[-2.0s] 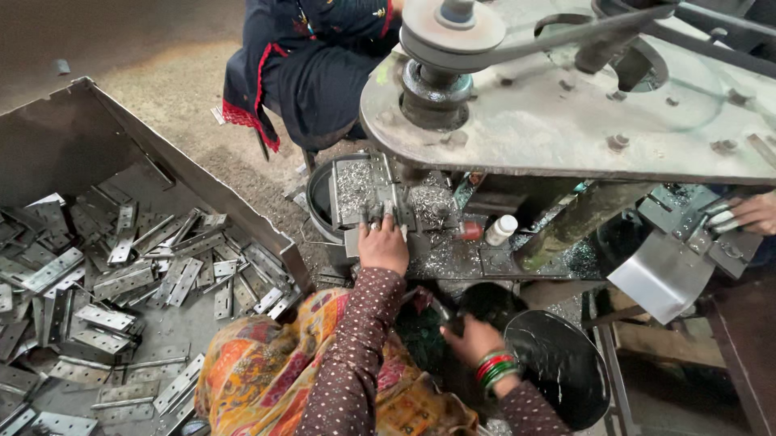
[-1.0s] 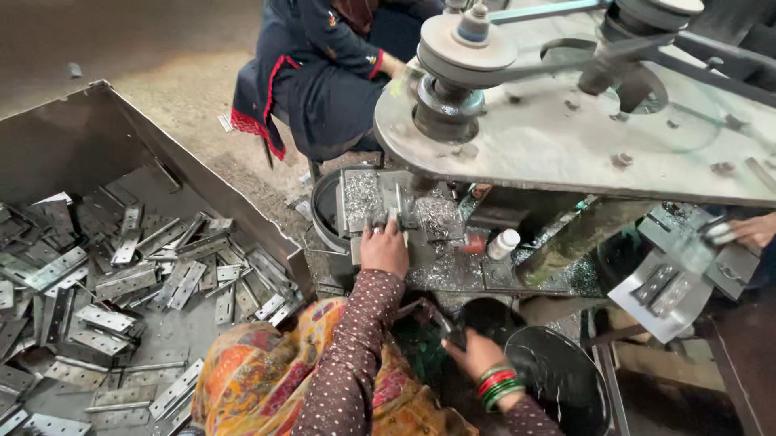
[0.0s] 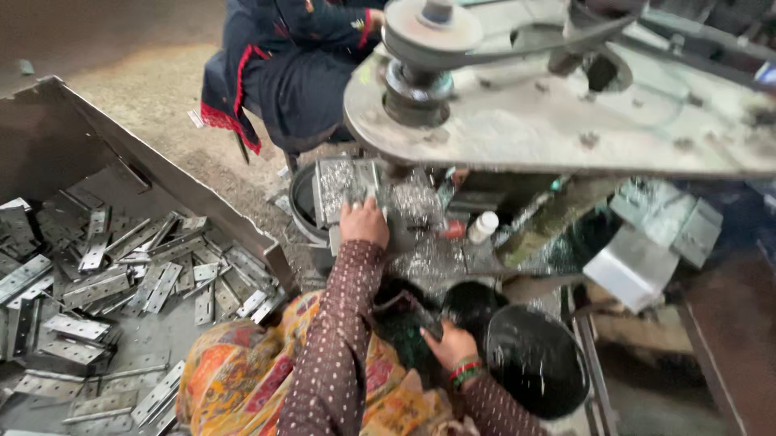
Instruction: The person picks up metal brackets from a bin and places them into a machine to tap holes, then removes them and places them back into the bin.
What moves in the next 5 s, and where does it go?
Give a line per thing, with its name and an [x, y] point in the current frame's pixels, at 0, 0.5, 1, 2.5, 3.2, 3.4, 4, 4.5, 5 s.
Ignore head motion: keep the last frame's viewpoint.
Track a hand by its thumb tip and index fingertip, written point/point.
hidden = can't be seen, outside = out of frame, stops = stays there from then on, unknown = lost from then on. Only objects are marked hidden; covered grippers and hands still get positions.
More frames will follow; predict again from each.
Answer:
machine lever handle: [424, 317] [431, 295] [430, 299] [427, 318] [427, 325] [430, 319] [436, 320] [433, 321] [457, 296]
metal hinge bracket: [367, 184] [387, 233] [387, 218] [375, 203] [372, 195] [372, 194] [373, 195] [373, 184] [375, 183]
left hand: [377, 216]/[375, 217] [397, 271]/[393, 259] [402, 232]/[394, 225] [387, 230]/[384, 227] [382, 226]/[379, 230] [384, 230]/[381, 232] [383, 237]/[382, 238] [388, 221]/[386, 224] [185, 340]/[165, 320]
right hand: [422, 331]/[437, 329] [428, 311]/[454, 309] [426, 314]/[449, 311] [425, 332]/[444, 328] [423, 334]/[441, 326] [425, 331]/[443, 331] [433, 336]/[451, 328] [430, 334]/[444, 325] [449, 308]/[463, 295]

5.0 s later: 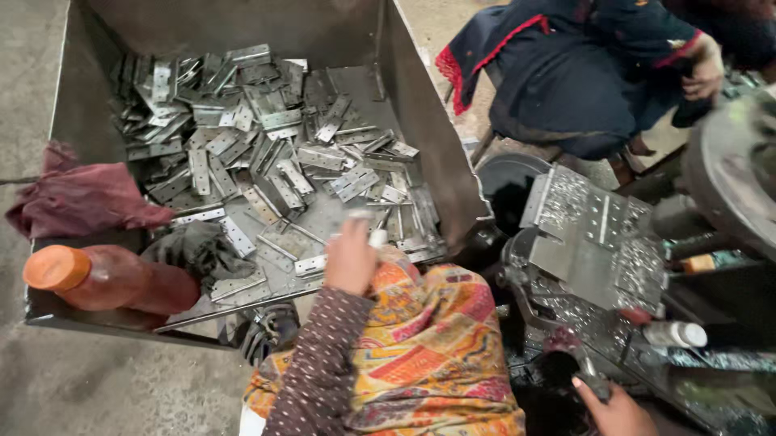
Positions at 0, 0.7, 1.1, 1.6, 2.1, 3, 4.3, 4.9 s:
machine lever handle: [590, 375] [606, 384] [605, 383] [597, 379] [593, 370] [575, 368] [549, 375] [546, 378]
metal hinge bracket: hidden [295, 170] [316, 239] [297, 248] [324, 249] [584, 266] [587, 238] [591, 227]
left hand: [369, 244]/[366, 221] [307, 184]/[295, 176] [286, 265]/[281, 252] [276, 267]/[269, 256] [304, 267]/[298, 245] [579, 300]/[571, 288] [575, 270]/[571, 265] [573, 260]/[569, 261]
right hand: [577, 381]/[595, 379] [580, 386]/[594, 393] [579, 386]/[593, 391] [577, 385]/[598, 372] [576, 377]/[600, 385] [568, 382]/[591, 396] [538, 385]/[560, 390] [535, 386]/[557, 391]

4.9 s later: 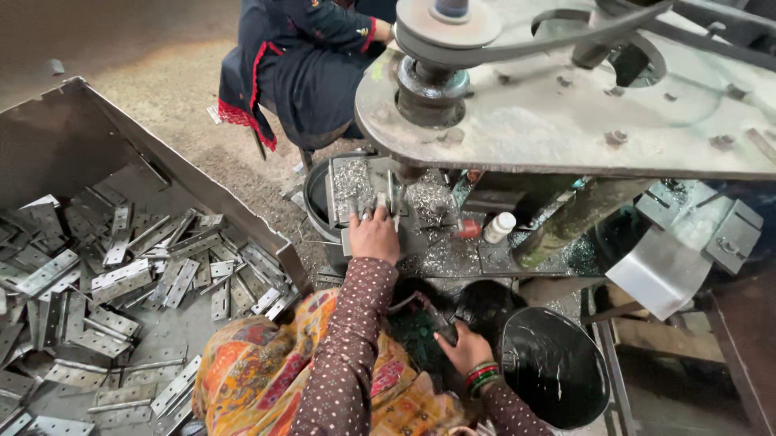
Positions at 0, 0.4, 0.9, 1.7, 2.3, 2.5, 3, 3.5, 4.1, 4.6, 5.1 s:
machine lever handle: [441, 325] [442, 325] [443, 306] [445, 304] [448, 310] [448, 311] [444, 317] [450, 310] [450, 315] [454, 320] [448, 326]
metal hinge bracket: [384, 193] [381, 184] [389, 218] [397, 228] [405, 225] [391, 237] [388, 211] [390, 214] [388, 207] stops
left hand: [388, 226]/[389, 228] [388, 218]/[389, 219] [407, 252]/[400, 253] [408, 252]/[400, 239] [411, 258]/[407, 240] [416, 269]/[393, 249] [406, 238]/[398, 232] [407, 254]/[402, 245] [404, 238]/[402, 231] [404, 237]/[402, 232] [402, 243]/[399, 236]
right hand: [436, 338]/[456, 328] [437, 341]/[457, 330] [444, 323]/[467, 318] [444, 324]/[469, 318] [444, 325]/[469, 321] [443, 326]/[468, 322] [440, 331]/[462, 324] [448, 327]/[467, 323] [451, 334]/[470, 330] [448, 329]/[466, 327] [444, 338]/[458, 329]

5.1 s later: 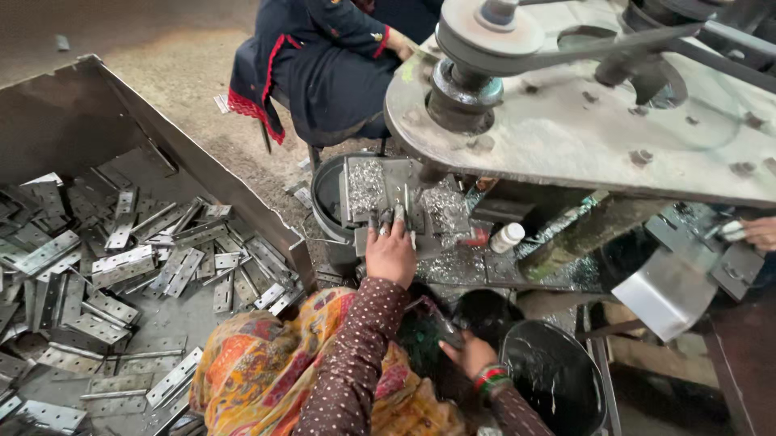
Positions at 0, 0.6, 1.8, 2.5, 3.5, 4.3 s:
machine lever handle: [447, 331] [446, 332] [488, 303] [480, 299] [487, 291] [485, 295]
metal hinge bracket: [399, 203] [395, 194] [399, 184] stops
metal hinge bracket: hidden hidden hidden hidden [132, 321] [166, 368]
left hand: [409, 245]/[406, 237] [403, 232]/[400, 232] [186, 306]/[157, 297] [137, 358]/[95, 365] [150, 320]/[126, 322] [164, 397]/[152, 385]
right hand: [442, 342]/[456, 334] [441, 340]/[457, 334] [466, 312]/[480, 310] [458, 316]/[462, 310] [471, 310]/[479, 301] [477, 309]/[499, 305]

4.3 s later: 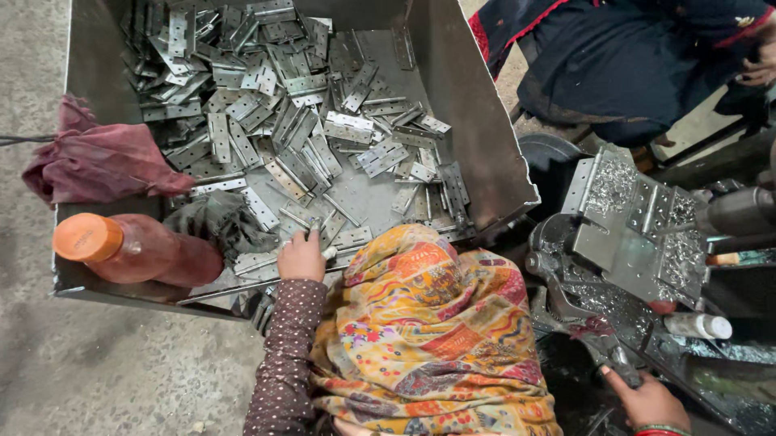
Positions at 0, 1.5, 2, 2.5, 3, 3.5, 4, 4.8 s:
machine lever handle: [621, 363] hidden hidden hidden [585, 353] [578, 348] [583, 347] [567, 351]
metal hinge bracket: [327, 231] [312, 217] [310, 229] [366, 214] [600, 274] [607, 253] [601, 229] [601, 218]
left hand: [316, 252]/[313, 237] [309, 234]/[286, 224] [307, 255]/[290, 245] [351, 241]/[339, 237] [576, 284]/[567, 263] [584, 290]/[588, 264] [589, 264]/[590, 246] [592, 253]/[592, 242]
right hand: [605, 370]/[627, 382] [457, 258]/[480, 260] unknown

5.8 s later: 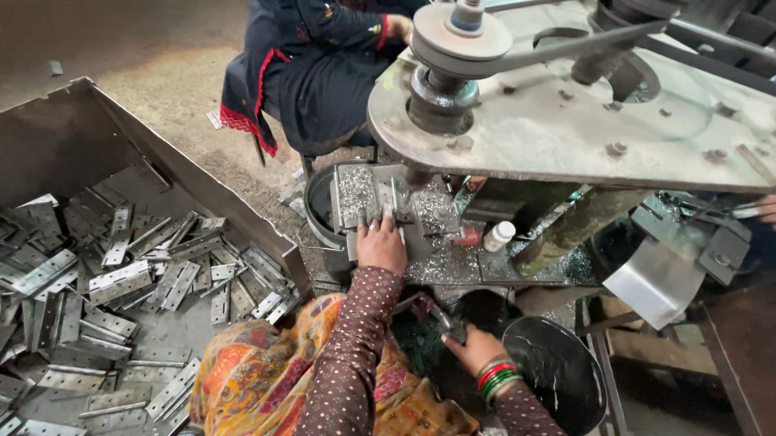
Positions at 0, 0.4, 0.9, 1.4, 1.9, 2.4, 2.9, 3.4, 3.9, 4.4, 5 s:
machine lever handle: [447, 322] [445, 338] [447, 311] [448, 313] [449, 318] [444, 324] [440, 327] [444, 329] [448, 319] [444, 321] [452, 315]
metal hinge bracket: [388, 199] [389, 194] [403, 245] [400, 224] [401, 226] [391, 217] [389, 217] [390, 207] [390, 201] [384, 195] [395, 185]
left hand: [397, 230]/[393, 231] [395, 223]/[394, 227] [410, 281]/[409, 261] [423, 255]/[408, 243] [410, 253]/[400, 238] [404, 247]/[397, 235] [403, 249]/[396, 235] [401, 233]/[397, 231] [397, 232]/[395, 231] [393, 234]/[391, 230] [407, 254]/[406, 238]

